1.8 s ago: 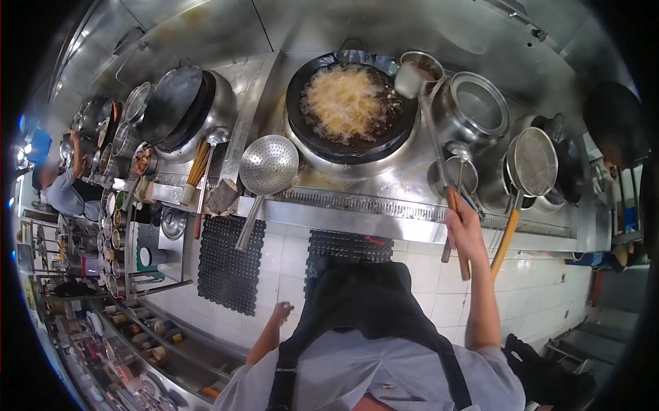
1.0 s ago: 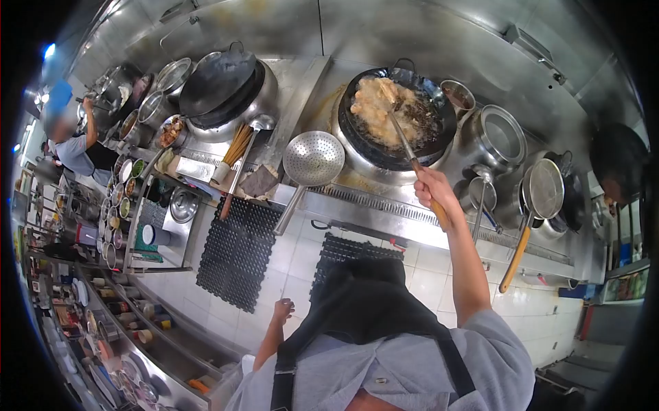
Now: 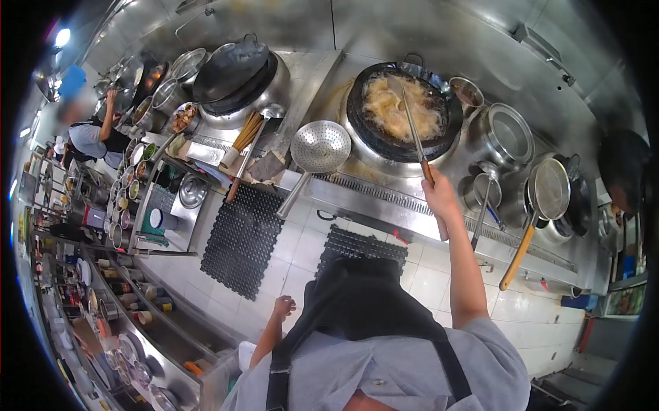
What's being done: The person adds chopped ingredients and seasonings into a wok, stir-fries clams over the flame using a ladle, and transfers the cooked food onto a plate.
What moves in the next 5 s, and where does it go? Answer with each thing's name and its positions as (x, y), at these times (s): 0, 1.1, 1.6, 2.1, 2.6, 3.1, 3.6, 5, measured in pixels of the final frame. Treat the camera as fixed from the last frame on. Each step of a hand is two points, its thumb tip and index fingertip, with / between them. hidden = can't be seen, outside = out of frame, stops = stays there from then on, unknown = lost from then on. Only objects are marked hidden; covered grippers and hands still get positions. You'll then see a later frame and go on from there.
steel ladle with wooden handle: (249, 151) (249, 151) (236, 131) (223, 110) (145, 117) (145, 117) (156, 99) (154, 106)
left hand: (292, 301)/(292, 296) (257, 309)/(258, 309) (216, 289)/(219, 290) (195, 263)/(196, 263) (170, 238)/(171, 238) (166, 220)/(169, 223) (189, 187)/(195, 184) (222, 191)/(226, 185)
right hand: (425, 180)/(427, 163) (303, 197)/(302, 198) (230, 161)/(232, 170) (195, 121)/(198, 121) (132, 129)/(135, 129) (132, 124)/(134, 125) (141, 103)/(140, 105) (146, 116)/(148, 115)

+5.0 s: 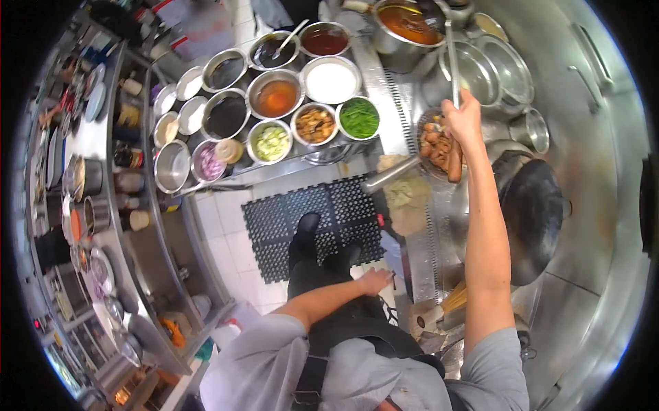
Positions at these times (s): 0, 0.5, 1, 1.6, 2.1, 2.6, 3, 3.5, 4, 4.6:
steel ladle with wooden handle: (454, 77) (429, 133) (386, 166) (364, 160) (368, 164) (373, 171) (381, 176) (365, 177) (469, 248) (510, 284)
small metal spoon: hidden hidden hidden (289, 142) (295, 130) (293, 128) (314, 132) (308, 123) (323, 140) (342, 162)
left hand: (378, 288)/(386, 281) (302, 155)/(301, 153) (291, 151)/(290, 154) (288, 151)/(291, 158) (284, 142)/(290, 147) (284, 145)/(282, 145) (304, 147)/(306, 153) (297, 136)/(298, 139) (299, 145)/(298, 138) (378, 293)/(392, 285)
right hand: (446, 101)/(446, 93) (441, 184)/(426, 162) (390, 228)/(385, 202) (372, 222)/(366, 199) (371, 229)/(367, 206) (379, 229)/(369, 207) (385, 237)/(377, 214) (370, 243)/(361, 220) (450, 304)/(448, 277) (490, 305)/(494, 293)

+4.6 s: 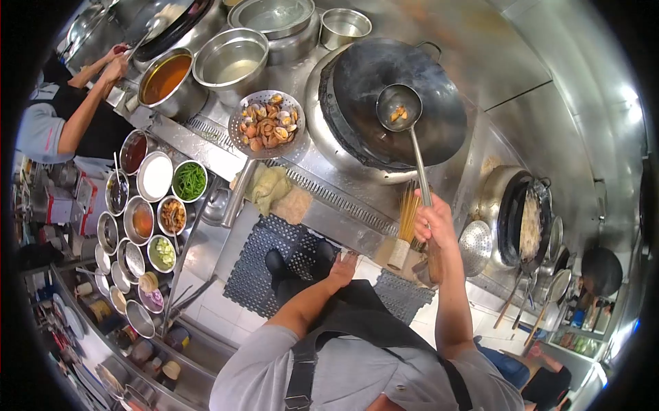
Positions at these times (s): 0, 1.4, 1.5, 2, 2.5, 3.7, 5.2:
steel ladle with wooden handle: (421, 172) hidden hidden (420, 162) (455, 201) (428, 180) (430, 160)
small steel bowl: hidden outside outside (177, 285) (505, 117) hidden hidden
small steel bowl: outside outside outside hidden hidden (255, 148) hidden
left hand: (350, 270)/(356, 254) outside outside (168, 325)/(165, 314) (385, 95)/(382, 90) (242, 184)/(245, 180) (253, 292)/(254, 293)
right hand: (420, 208)/(416, 193) (280, 311)/(273, 297) (291, 297)/(288, 284) (421, 211)/(433, 195) (455, 262)/(463, 247) (432, 245)/(440, 229) (423, 185)/(423, 179)

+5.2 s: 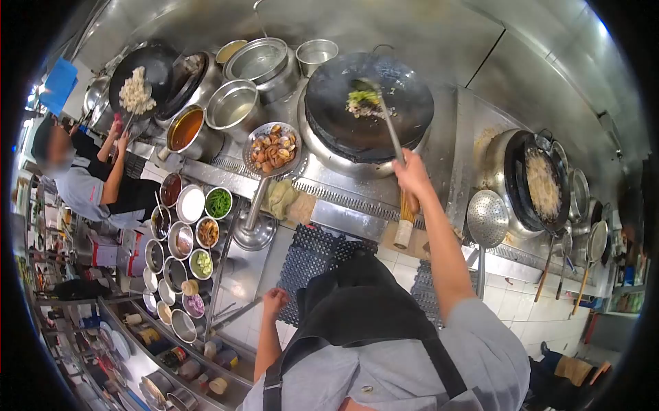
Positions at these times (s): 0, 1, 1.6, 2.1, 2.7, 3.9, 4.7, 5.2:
steel ladle with wooden handle: (394, 139) (402, 138) (403, 119) (397, 163) (396, 166) (388, 141) (416, 137) (391, 125)
left hand: (281, 291)/(283, 292) (270, 265)/(272, 266) (285, 268)/(285, 273) (360, 156)/(353, 159) (361, 174)/(349, 178) (324, 215)/(327, 207) (286, 221)/(287, 214) (286, 207)/(281, 181)
right hand: (394, 161)/(395, 157) (390, 170)/(398, 163) (396, 141)/(398, 138) (417, 222)/(419, 195) (408, 212)/(415, 189) (390, 174)/(390, 165) (409, 162)/(415, 154) (398, 155)/(400, 145)

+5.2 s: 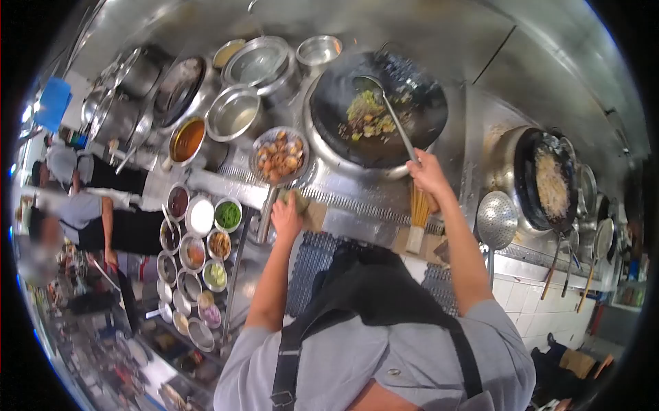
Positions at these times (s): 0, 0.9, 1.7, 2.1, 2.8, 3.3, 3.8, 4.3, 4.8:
steel ladle with wooden handle: (403, 134) (398, 151) (425, 151) (392, 168) (410, 152) (410, 181) (404, 181) (410, 192) (417, 197)
black wok: (379, 108) (379, 108) (379, 108) (379, 108) (379, 108) (379, 108) (373, 114) (372, 121) (379, 108)
yellow-green cloth: (295, 202) (286, 205) (293, 200) (289, 200) (284, 196) (280, 203) stops
left hand: (297, 216)/(291, 191) (253, 225)/(251, 206) (290, 204)/(285, 187) (298, 212)/(282, 192) (293, 206)/(278, 198) (338, 188)/(329, 174) (372, 182)/(363, 187) (376, 178)/(361, 180) (370, 173)/(367, 170)
right hand: (410, 166)/(411, 153) (411, 191)/(415, 174) (411, 190)/(417, 177) (407, 209)/(409, 194) (421, 188)/(423, 173) (430, 219)/(430, 192) (420, 228)/(426, 203) (430, 240)/(433, 210) (432, 248)/(440, 217)

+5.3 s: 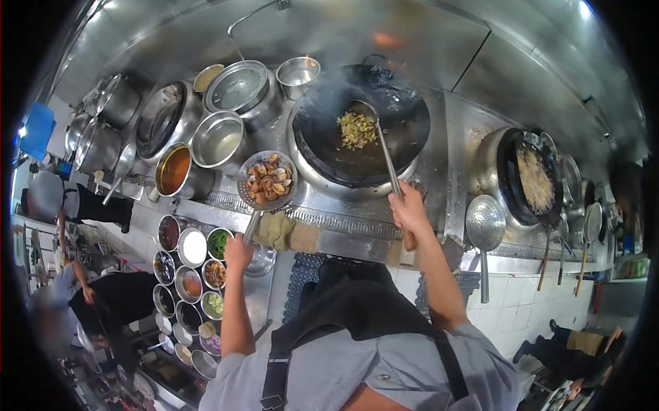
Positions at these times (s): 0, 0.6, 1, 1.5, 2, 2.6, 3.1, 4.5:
steel ladle with wooden handle: (389, 164) (422, 176) (419, 183) (424, 174) (424, 159) (400, 189) (395, 189) (418, 186)
black wok: (361, 121) (361, 121) (361, 121) (361, 121) (361, 121) (363, 125) (355, 156) (368, 131)
perforated steel strainer: (268, 180) (263, 181) (297, 132) (305, 109) (259, 157) (269, 180) stops
pile of clams: (268, 180) (261, 182) (298, 137) (367, 129) (368, 125) (359, 129) (371, 103) (359, 144)
left hand: (253, 245)/(245, 231) (254, 248)/(257, 240) (283, 229)/(280, 206) (284, 201)/(270, 169) (257, 235)/(256, 218) (362, 182)/(354, 182) (356, 224)/(345, 227) (377, 284)/(378, 279)
right hand: (392, 197)/(390, 184) (427, 220)/(434, 200) (423, 233)/(431, 213) (430, 224)/(439, 199) (423, 196)/(430, 178) (414, 234)/(413, 213) (405, 225)/(413, 202) (430, 233)/(432, 212)

